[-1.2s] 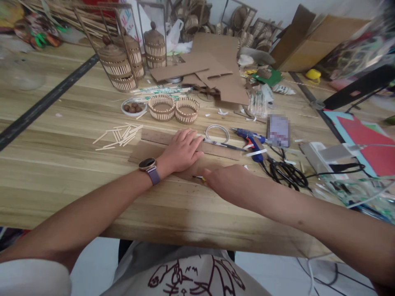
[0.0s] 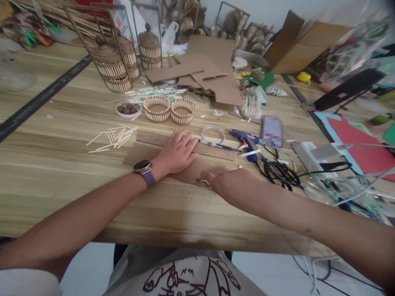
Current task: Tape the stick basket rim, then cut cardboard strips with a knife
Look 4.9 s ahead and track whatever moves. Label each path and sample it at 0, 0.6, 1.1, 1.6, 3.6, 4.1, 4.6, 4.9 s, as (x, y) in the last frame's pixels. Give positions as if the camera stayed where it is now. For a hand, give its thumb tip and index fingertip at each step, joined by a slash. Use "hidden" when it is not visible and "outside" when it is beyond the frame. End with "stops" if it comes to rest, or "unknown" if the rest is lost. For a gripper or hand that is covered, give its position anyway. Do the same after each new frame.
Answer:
yellow utility knife: (207, 183) (208, 183) (211, 184) (217, 186) hidden (245, 195) (248, 196) (254, 198)

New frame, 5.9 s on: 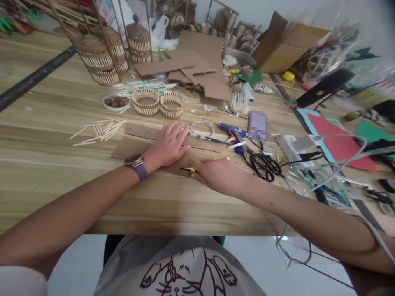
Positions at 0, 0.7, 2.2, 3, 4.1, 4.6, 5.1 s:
yellow utility knife: (192, 170) (188, 170) (208, 177) (225, 182) (250, 189) (251, 186) (221, 181)
wide cardboard strip: (173, 164) (173, 164) (173, 164) (173, 164) (173, 164) (170, 161) (194, 173)
left hand: (190, 147)/(189, 128) (190, 147)/(189, 128) (188, 148)/(188, 130) (189, 148)/(189, 131) (189, 146)/(189, 130) (161, 168)/(165, 150) (180, 178)/(181, 162)
right hand: (193, 173)/(197, 171) (188, 173)/(192, 169) (214, 177)/(211, 175) (233, 180)/(226, 179) (250, 189)/(245, 185) (250, 188)/(251, 188) (221, 184)/(220, 179)

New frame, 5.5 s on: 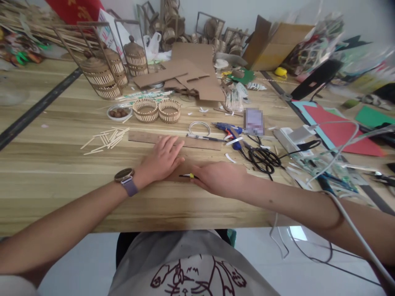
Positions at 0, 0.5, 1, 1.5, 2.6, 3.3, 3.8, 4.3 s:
yellow utility knife: (191, 176) (190, 176) (189, 175) (188, 176) (193, 178) (200, 179) (206, 180) (227, 180)
right hand: (193, 179)/(197, 176) (191, 179)/(193, 175) (191, 178)/(192, 174) (193, 176)/(187, 170) (209, 174)/(198, 177) (216, 175)/(205, 177) (221, 175)/(208, 175) (230, 180)/(226, 180)

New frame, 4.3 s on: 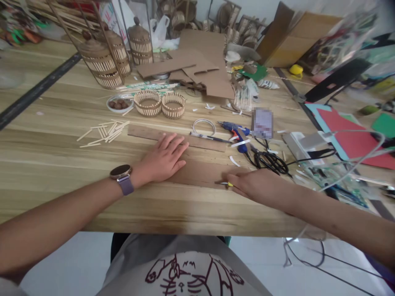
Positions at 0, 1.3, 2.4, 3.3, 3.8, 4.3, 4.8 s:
yellow utility knife: (230, 184) (189, 177) hidden (183, 177) stops
left hand: (185, 162)/(187, 145) (186, 160)/(187, 142) (172, 154)/(176, 142) (176, 158)/(179, 144) stops
right hand: (232, 185)/(228, 184) (193, 179)/(188, 172) unknown

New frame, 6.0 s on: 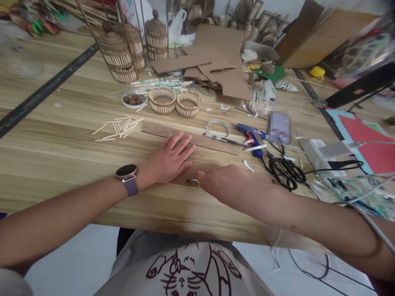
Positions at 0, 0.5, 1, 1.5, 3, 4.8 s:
yellow utility knife: (197, 182) (204, 183) (231, 186) (232, 184) (181, 176) (221, 181)
right hand: (216, 178)/(207, 183) (223, 180)/(211, 182) (235, 185)/(231, 184) (232, 188)/(227, 185) (184, 177)/(185, 172) (223, 184)/(217, 180)

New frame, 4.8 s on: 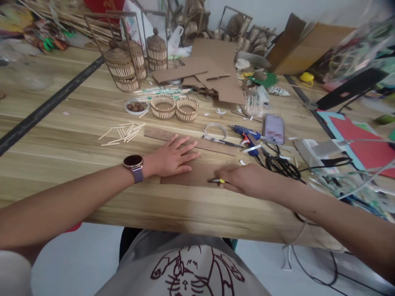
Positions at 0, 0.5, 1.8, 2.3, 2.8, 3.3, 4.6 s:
yellow utility knife: (221, 181) (178, 176) hidden (202, 180) (177, 180) (174, 178) (187, 179)
right hand: (224, 183)/(218, 181) (182, 179)/(183, 171) unknown

